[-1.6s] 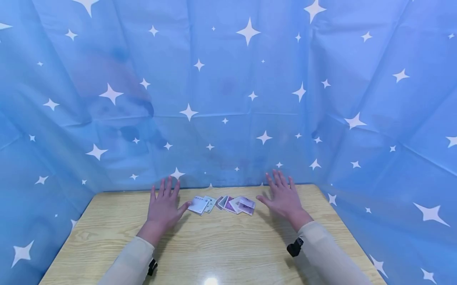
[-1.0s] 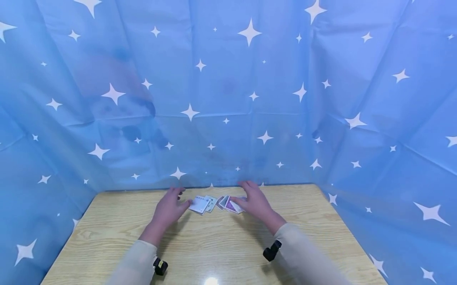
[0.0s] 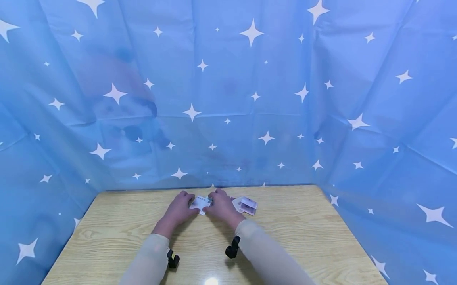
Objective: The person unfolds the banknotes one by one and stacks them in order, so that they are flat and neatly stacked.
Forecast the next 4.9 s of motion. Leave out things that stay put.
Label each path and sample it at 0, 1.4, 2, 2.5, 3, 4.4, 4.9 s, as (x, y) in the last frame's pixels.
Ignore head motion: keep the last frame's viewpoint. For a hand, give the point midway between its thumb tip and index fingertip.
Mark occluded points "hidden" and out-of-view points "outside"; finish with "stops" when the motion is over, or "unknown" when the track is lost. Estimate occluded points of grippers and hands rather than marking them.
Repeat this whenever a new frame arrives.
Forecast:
pale blue 10 banknote: (201, 204) (203, 202) (209, 203) (219, 218) (224, 226) (232, 230) (229, 229)
left hand: (202, 204) (204, 198) (209, 199) (217, 211) (225, 220) (230, 223) (226, 224)
right hand: (211, 203) (213, 199) (218, 198) (226, 211) (232, 218) (241, 218) (247, 217)

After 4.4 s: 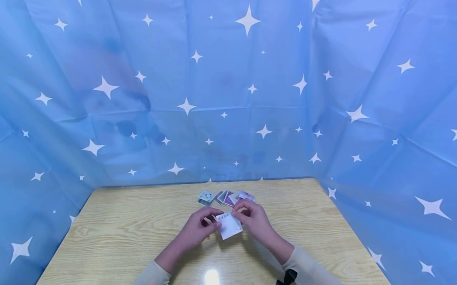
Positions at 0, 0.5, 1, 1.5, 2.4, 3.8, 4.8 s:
left hand: (228, 219) (223, 220) (220, 217) (219, 217) (220, 222) (216, 224) (220, 220)

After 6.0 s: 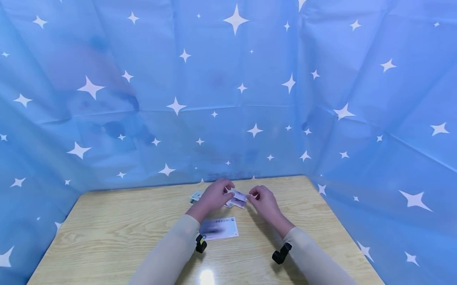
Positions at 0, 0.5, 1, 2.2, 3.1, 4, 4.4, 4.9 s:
purple 5 banknote: (239, 199) (239, 198) (239, 199) (240, 198) (230, 196) (226, 202) (221, 210) (217, 212)
left hand: (240, 191) (243, 193) (243, 195) (244, 193) (234, 192) (226, 207) (226, 201) (226, 205)
right hand: (254, 196) (250, 197) (248, 199) (250, 194) (242, 201) (238, 197) (231, 202) (229, 205)

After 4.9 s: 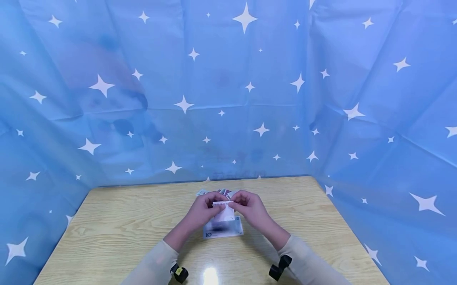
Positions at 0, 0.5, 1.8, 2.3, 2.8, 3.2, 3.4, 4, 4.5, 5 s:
purple 5 banknote: (224, 211) (224, 211) (225, 212) (222, 215) (221, 216) (221, 218) (221, 219) (222, 222) stops
left hand: (232, 204) (231, 204) (223, 207) (222, 209) (220, 210) (219, 211) (219, 213) (220, 215) (221, 219) (220, 219)
right hand: (235, 203) (235, 203) (243, 202) (242, 204) (240, 207) (239, 207) (239, 209) (239, 214) (239, 217) (239, 218)

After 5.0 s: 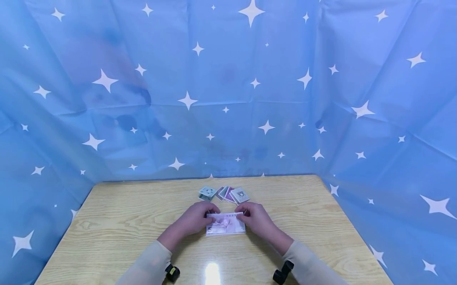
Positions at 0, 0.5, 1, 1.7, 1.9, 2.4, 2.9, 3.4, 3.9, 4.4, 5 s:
left hand: (223, 217) (223, 218) (223, 220) (222, 221) (222, 220) (217, 199) (213, 185) (212, 191) (212, 191) (211, 189) (210, 186)
right hand: (242, 216) (242, 217) (241, 218) (241, 218) (241, 218) (233, 205) (220, 190) (215, 194) (215, 193) (215, 191) (218, 189)

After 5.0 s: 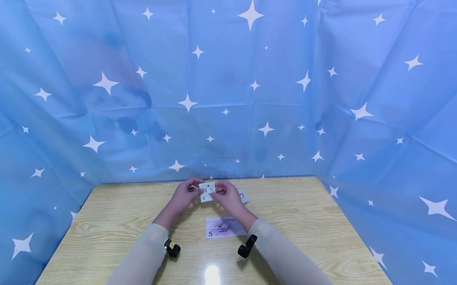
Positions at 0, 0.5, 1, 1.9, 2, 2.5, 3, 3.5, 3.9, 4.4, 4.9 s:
pale green banknote: (207, 192) (208, 194) (215, 195) (216, 200) (215, 200) (215, 200) (217, 200) (219, 202) (224, 201) (220, 201) (219, 202)
left hand: (210, 187) (210, 189) (213, 197) (220, 194) (219, 193) (219, 193) (220, 194) (222, 195) (221, 196) (217, 196) (216, 198)
right hand: (218, 191) (218, 194) (223, 190) (224, 194) (225, 194) (225, 195) (228, 194) (231, 196) (235, 195) (239, 196) (239, 196)

